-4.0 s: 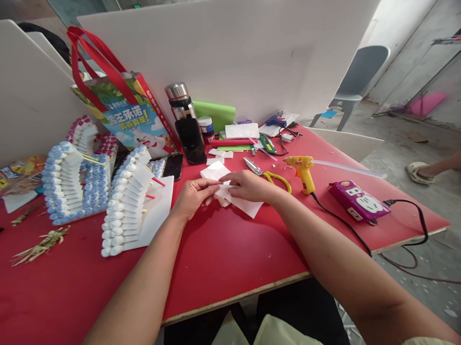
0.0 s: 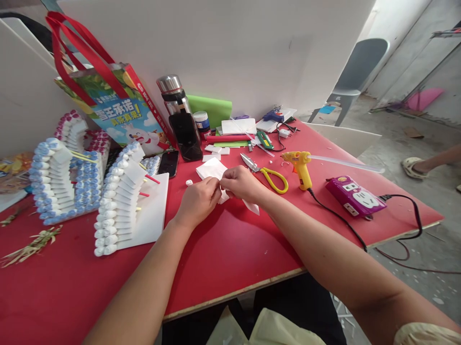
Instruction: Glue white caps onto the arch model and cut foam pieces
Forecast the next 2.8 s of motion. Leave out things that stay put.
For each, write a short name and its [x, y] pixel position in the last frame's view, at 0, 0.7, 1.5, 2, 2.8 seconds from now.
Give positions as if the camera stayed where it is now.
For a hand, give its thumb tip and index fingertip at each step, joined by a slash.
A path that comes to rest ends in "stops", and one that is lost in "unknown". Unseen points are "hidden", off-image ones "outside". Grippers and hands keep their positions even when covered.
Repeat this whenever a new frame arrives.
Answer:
left hand: [219, 188]/[217, 195] [213, 181]/[215, 190] [211, 186]/[215, 190] [219, 181]/[222, 190] [217, 180]/[222, 183]
right hand: [225, 185]/[229, 190] [221, 182]/[221, 188] [220, 182]/[222, 186] stops

